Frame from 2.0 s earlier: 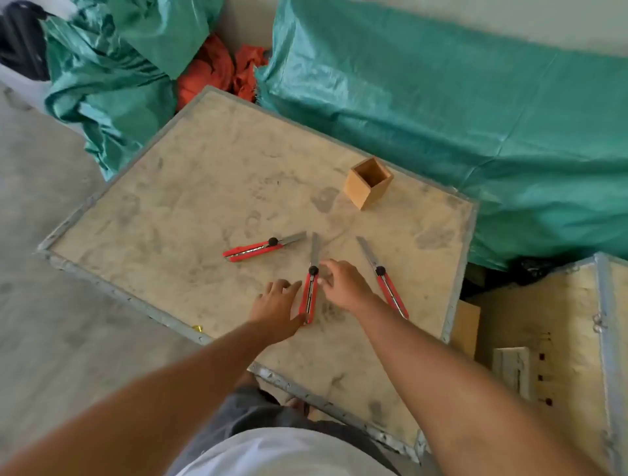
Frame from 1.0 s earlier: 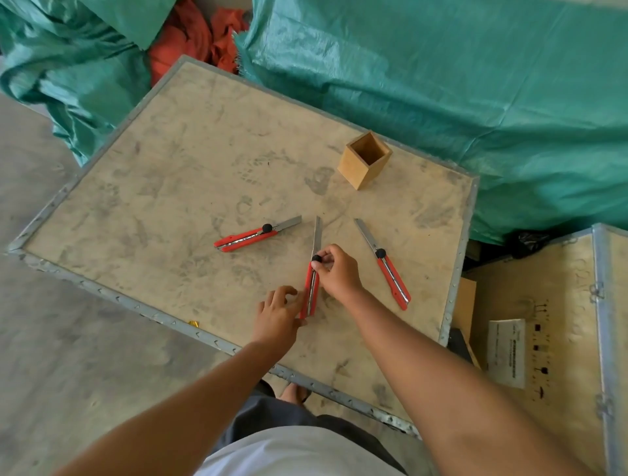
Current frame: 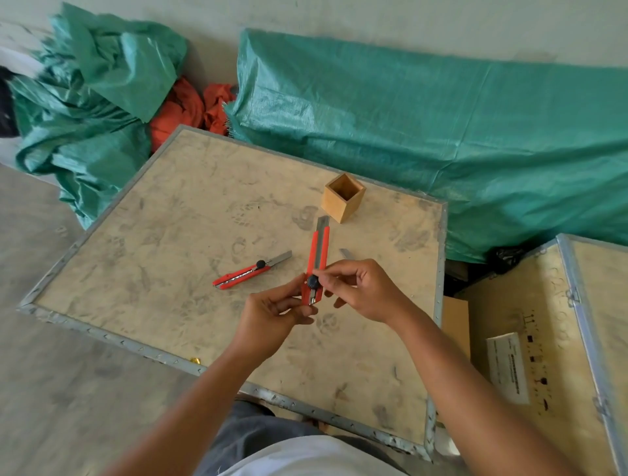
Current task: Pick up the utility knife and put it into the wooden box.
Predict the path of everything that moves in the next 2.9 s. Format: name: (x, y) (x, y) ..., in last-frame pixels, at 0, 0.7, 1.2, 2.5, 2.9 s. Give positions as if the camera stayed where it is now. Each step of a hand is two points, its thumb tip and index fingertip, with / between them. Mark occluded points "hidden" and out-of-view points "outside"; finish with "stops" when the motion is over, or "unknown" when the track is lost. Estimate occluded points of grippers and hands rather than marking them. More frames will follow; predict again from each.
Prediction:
red utility knife: (317, 260) (315, 262) (334, 243) (359, 178) (357, 180)
left hand: (309, 312)/(309, 276) (310, 318)/(308, 278) (320, 300)/(323, 261) (347, 204)/(334, 183) (341, 209)/(329, 187)
right hand: (322, 276)/(314, 271) (311, 293)/(314, 282) (329, 262)/(333, 259) (364, 185)/(359, 176) (359, 196)/(358, 184)

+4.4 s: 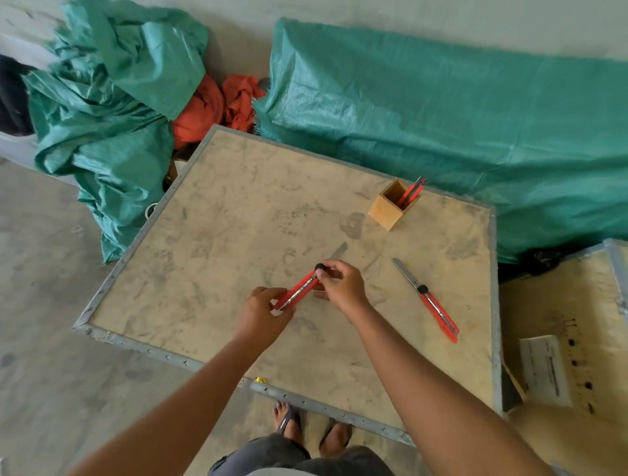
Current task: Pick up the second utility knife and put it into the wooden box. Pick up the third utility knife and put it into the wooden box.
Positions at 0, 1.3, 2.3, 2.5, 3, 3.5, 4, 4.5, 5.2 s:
red utility knife: (307, 283) (423, 263) (428, 219) (431, 194) (424, 170) (404, 188) stops
red utility knife: (430, 301) (430, 301) (430, 301) (430, 301) (430, 301) (430, 301) (430, 301) (425, 305) (419, 288)
left hand: (293, 309)/(290, 293) (411, 313)/(421, 280) (406, 266)/(423, 233) (407, 234)/(423, 208) (408, 202)/(400, 183) (396, 212)/(390, 193) (407, 225)/(397, 206) (439, 321)/(418, 300) (419, 319)/(427, 296)
right hand: (321, 274)/(321, 267) (422, 297)/(413, 279) (430, 232)/(427, 224) (433, 208)/(430, 196) (423, 180)/(422, 171) (415, 200)/(407, 191) (443, 240)/(438, 230) (435, 297)/(420, 288) (427, 277)/(428, 268)

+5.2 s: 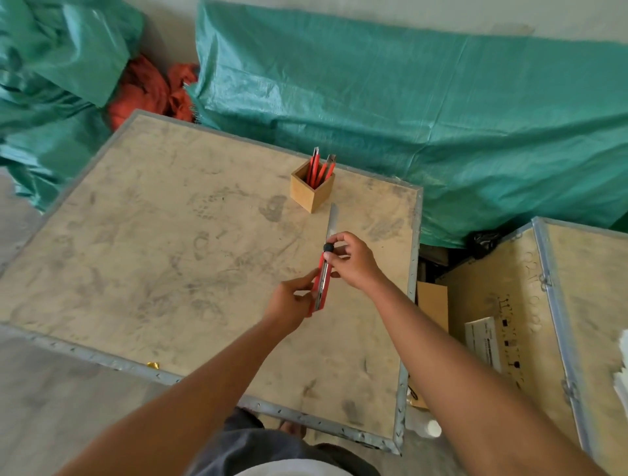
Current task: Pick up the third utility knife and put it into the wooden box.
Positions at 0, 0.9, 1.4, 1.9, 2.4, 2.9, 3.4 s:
red utility knife: (325, 267) (278, 216) (291, 217) (296, 206) (311, 210) (334, 176) (327, 170)
left hand: (312, 296)/(323, 272) (243, 249)/(253, 229) (260, 257)/(267, 235) (262, 248)/(269, 225) (283, 242)/(289, 221) (307, 190)/(310, 176) (318, 189)/(305, 176)
right hand: (328, 254)/(328, 244) (265, 238)/(259, 225) (277, 246)/(266, 228) (271, 239)/(284, 228) (300, 220)/(302, 218) (333, 172)/(332, 157) (327, 167)/(322, 155)

